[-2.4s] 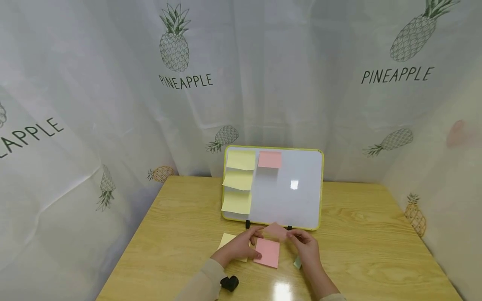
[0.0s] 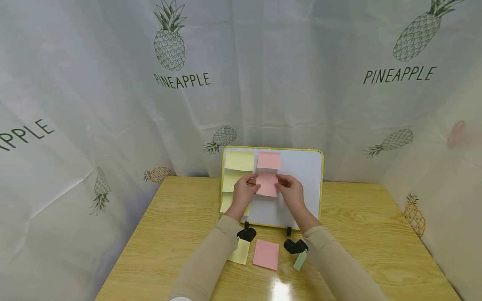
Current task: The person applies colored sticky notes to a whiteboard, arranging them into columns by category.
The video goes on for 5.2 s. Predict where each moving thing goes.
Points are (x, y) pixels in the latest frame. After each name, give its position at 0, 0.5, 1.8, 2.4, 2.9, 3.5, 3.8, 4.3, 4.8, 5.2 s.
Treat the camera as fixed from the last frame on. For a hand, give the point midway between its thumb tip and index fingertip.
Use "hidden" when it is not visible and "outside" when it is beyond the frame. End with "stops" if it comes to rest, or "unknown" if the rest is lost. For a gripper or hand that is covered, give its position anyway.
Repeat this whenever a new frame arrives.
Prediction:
left hand: (261, 182) (260, 181) (264, 181) (267, 181) (271, 182) (280, 185) (283, 190) (282, 213) (270, 237) (264, 260)
right hand: (278, 181) (277, 181) (281, 184) (290, 200) (297, 218) (299, 236) (297, 244) (291, 252) (282, 263) (276, 272)

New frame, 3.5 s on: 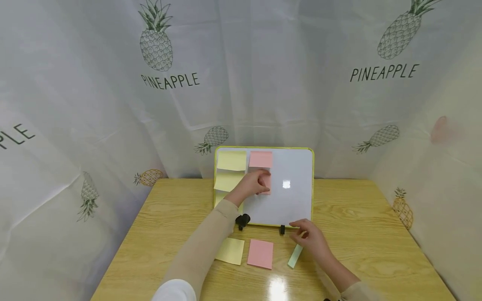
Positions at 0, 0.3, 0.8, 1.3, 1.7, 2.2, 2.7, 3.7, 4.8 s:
pink square sticky note: (261, 253) (261, 253) (261, 253) (261, 253) (261, 253) (261, 253) (260, 252) (261, 242) (261, 236)
left hand: (273, 183) (275, 189) (275, 211) (264, 236) (258, 260) (256, 265) (256, 263) (255, 253) (255, 252)
right hand: (292, 234) (291, 242) (285, 250) (276, 261) (270, 271) (268, 269) (269, 265) (271, 246) (274, 239)

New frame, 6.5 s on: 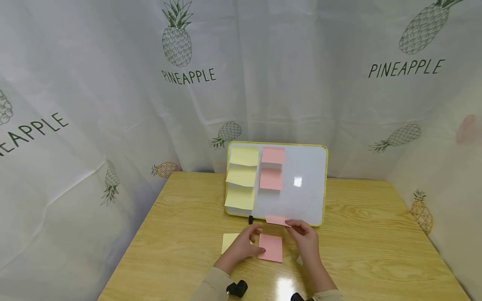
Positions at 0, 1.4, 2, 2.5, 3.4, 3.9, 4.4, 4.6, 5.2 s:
pink square sticky note: (277, 220) (269, 203) stops
left hand: (267, 242) (260, 199) (262, 199) (262, 199) (264, 199) (267, 199) (272, 200) (274, 200) (277, 202)
right hand: (289, 228) (280, 208) (279, 207) (279, 208) (284, 222) (290, 239) (297, 249) (300, 252) (301, 256)

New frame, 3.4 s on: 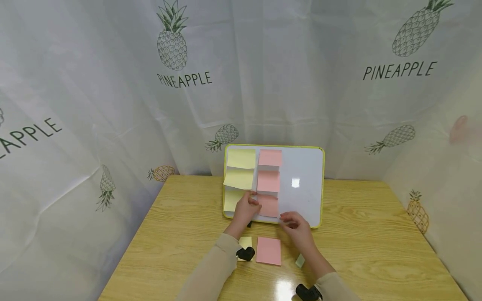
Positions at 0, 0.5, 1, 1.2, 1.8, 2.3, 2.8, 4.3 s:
left hand: (262, 201) (265, 202) (270, 202) (271, 203) (275, 204) (282, 205) (290, 216) (301, 262)
right hand: (282, 224) (289, 241) (296, 252) (298, 254) (300, 258) (302, 260) (308, 263) (307, 256)

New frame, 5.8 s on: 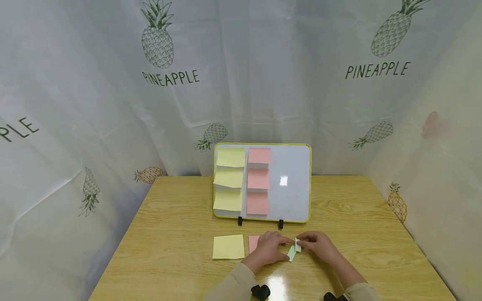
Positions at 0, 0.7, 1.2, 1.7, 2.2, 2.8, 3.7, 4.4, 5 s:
narrow green sticky note: (297, 245) (298, 237) (298, 235) (298, 233) (299, 230) (300, 227) (300, 202) (293, 171) (285, 163)
left hand: (296, 255) (296, 254) (296, 254) (297, 254) (297, 254) (296, 254) (295, 256) (283, 193) (274, 159)
right hand: (300, 245) (303, 243) (301, 237) (301, 233) (302, 229) (304, 224) (303, 200) (297, 177) (287, 167)

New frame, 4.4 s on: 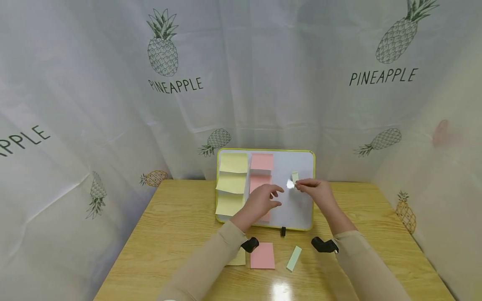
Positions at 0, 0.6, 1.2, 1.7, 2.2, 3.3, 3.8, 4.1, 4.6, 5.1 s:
narrow green sticky note: (295, 179) (287, 170) (283, 166) stops
left hand: (285, 201) (277, 165) (280, 164) (282, 163) (282, 161) (285, 160) (286, 161) (287, 162) (289, 166) (289, 172)
right hand: (300, 185) (290, 174) (287, 168) (288, 169) (288, 171) (299, 201) (305, 221) (306, 230) (306, 241) (305, 244)

